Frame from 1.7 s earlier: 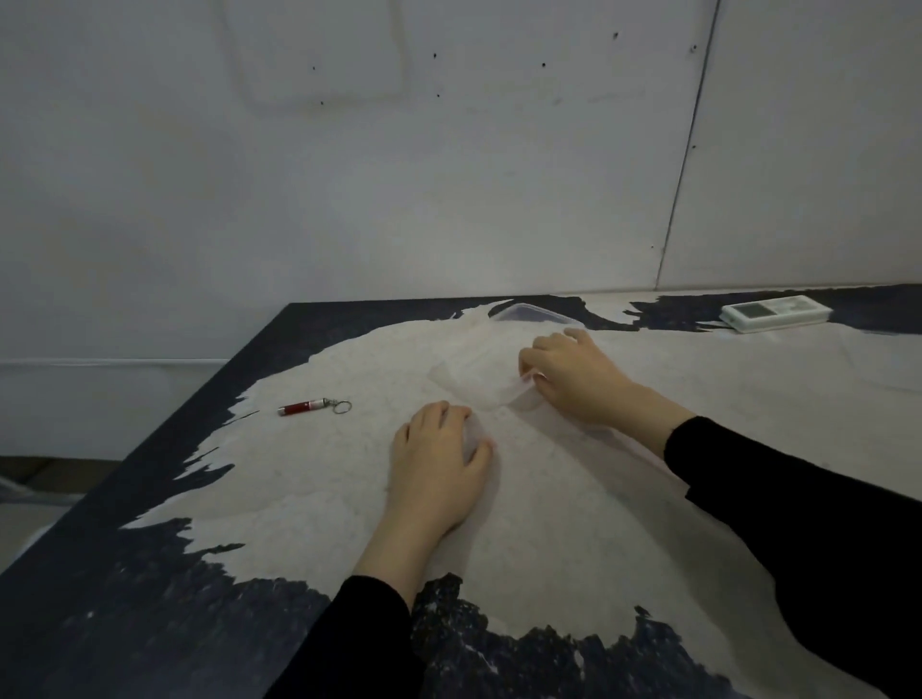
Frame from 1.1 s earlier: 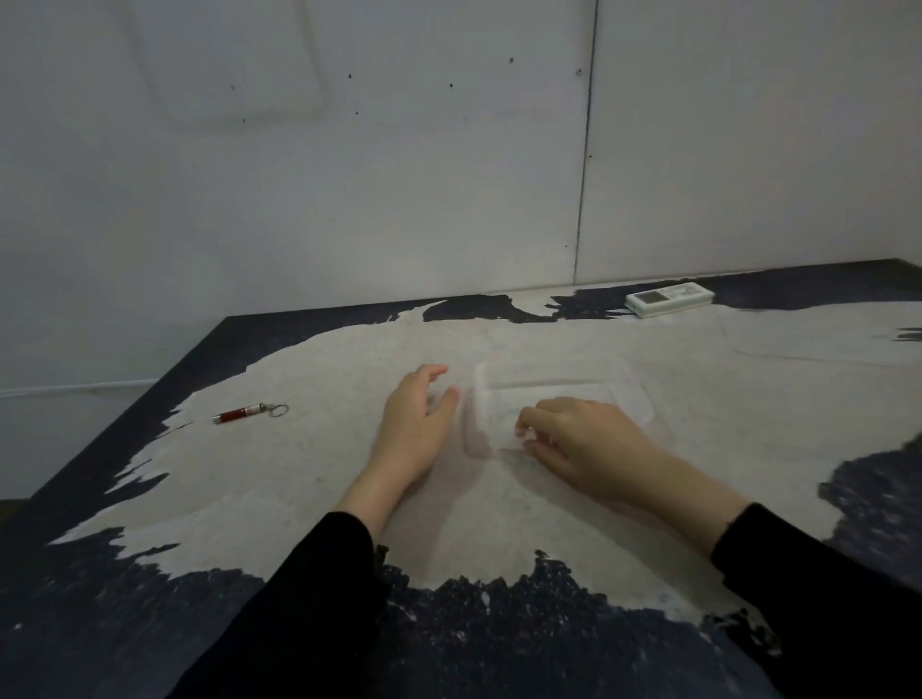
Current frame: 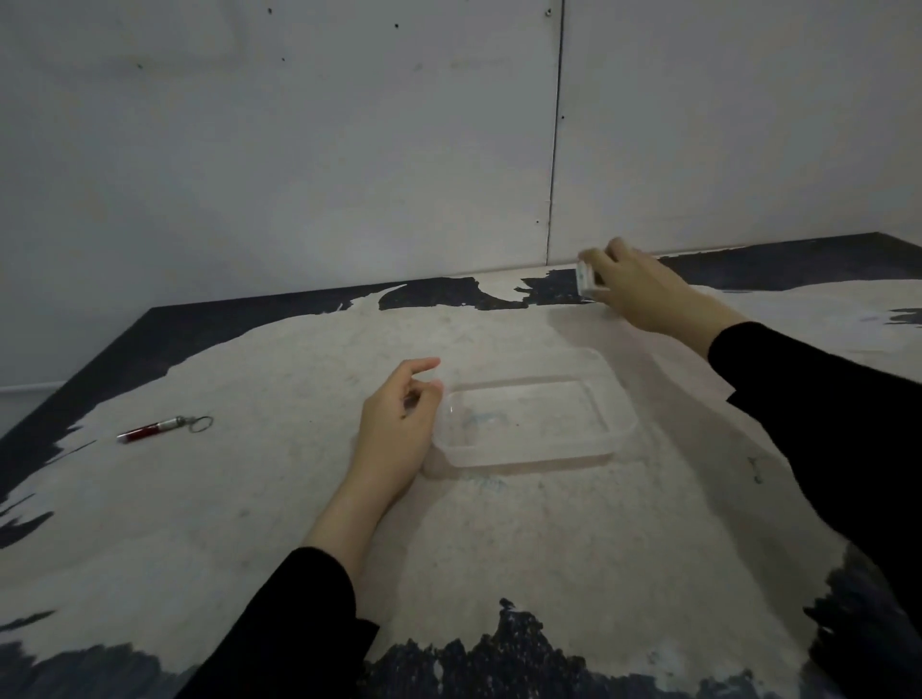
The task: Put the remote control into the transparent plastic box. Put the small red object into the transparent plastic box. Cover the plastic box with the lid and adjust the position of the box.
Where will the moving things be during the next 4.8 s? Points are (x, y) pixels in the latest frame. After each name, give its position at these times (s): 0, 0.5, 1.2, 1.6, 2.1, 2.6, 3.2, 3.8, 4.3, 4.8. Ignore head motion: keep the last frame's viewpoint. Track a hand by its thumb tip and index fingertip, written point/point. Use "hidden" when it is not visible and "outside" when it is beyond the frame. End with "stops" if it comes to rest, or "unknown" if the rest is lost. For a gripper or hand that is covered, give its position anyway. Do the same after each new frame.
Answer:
transparent plastic lid: (814, 310) (814, 310) (814, 310) (814, 310) (814, 310) (814, 310) (814, 310) (814, 310) (781, 333) (764, 348)
white remote control: (619, 277) (509, 379) (510, 394) stops
small red keychain light: (158, 428) (158, 428) (148, 431) (214, 409) (460, 380) (506, 404) (511, 421) (501, 449) stops
left hand: (434, 384)/(446, 361) (433, 379)/(441, 361) (205, 418)/(201, 399) (213, 408)/(225, 396) (459, 377)/(479, 360) (503, 402)/(516, 383) (503, 428)/(507, 421) (461, 401)/(471, 369) (468, 399)/(466, 368) (469, 399)/(467, 374)
right hand: (595, 289)/(591, 258) (469, 403)/(454, 370) (567, 373)/(556, 363) (577, 369)/(563, 362) (504, 405)/(501, 352) (509, 402)/(500, 392) (553, 407)/(546, 407) (688, 353)/(706, 320) (729, 355)/(717, 356) (698, 350)/(707, 351)

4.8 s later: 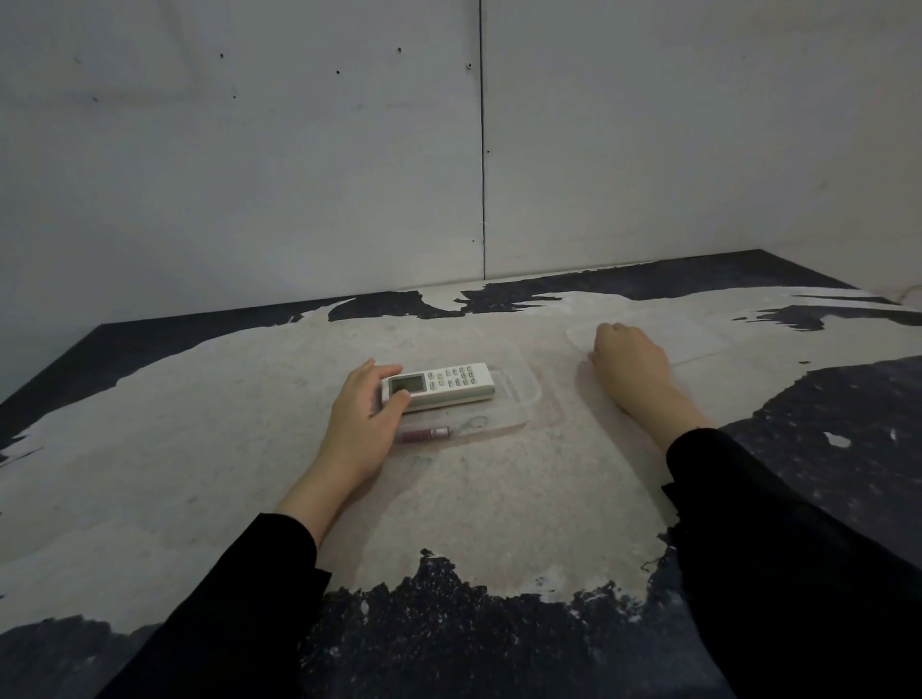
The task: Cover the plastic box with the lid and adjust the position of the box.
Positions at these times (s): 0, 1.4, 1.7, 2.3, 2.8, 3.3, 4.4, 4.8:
transparent plastic box: (458, 404) (458, 404) (458, 404) (458, 404) (458, 404) (458, 404) (576, 342) (688, 282)
transparent plastic lid: (648, 340) (456, 386) (451, 389) (453, 389) (455, 386) (455, 383) (588, 321) (698, 263)
white remote control: (439, 386) (439, 386) (439, 386) (439, 386) (439, 386) (439, 386) (567, 331) (678, 277)
small red keychain light: (434, 432) (434, 432) (434, 432) (434, 432) (434, 432) (434, 432) (563, 363) hidden
left hand: (403, 390)/(403, 371) (382, 372)/(383, 350) (376, 382)/(379, 353) (413, 355)/(402, 332) (435, 377)/(410, 363) (445, 368)/(441, 351) (544, 381)/(558, 348) (678, 317)/(682, 306)
right hand: (600, 345)/(609, 346) (541, 377)/(517, 346) (495, 364)/(506, 349) (470, 380)/(491, 344) (449, 374)/(468, 337) (452, 357)/(447, 344) (597, 348)/(607, 336) (694, 289)/(711, 282)

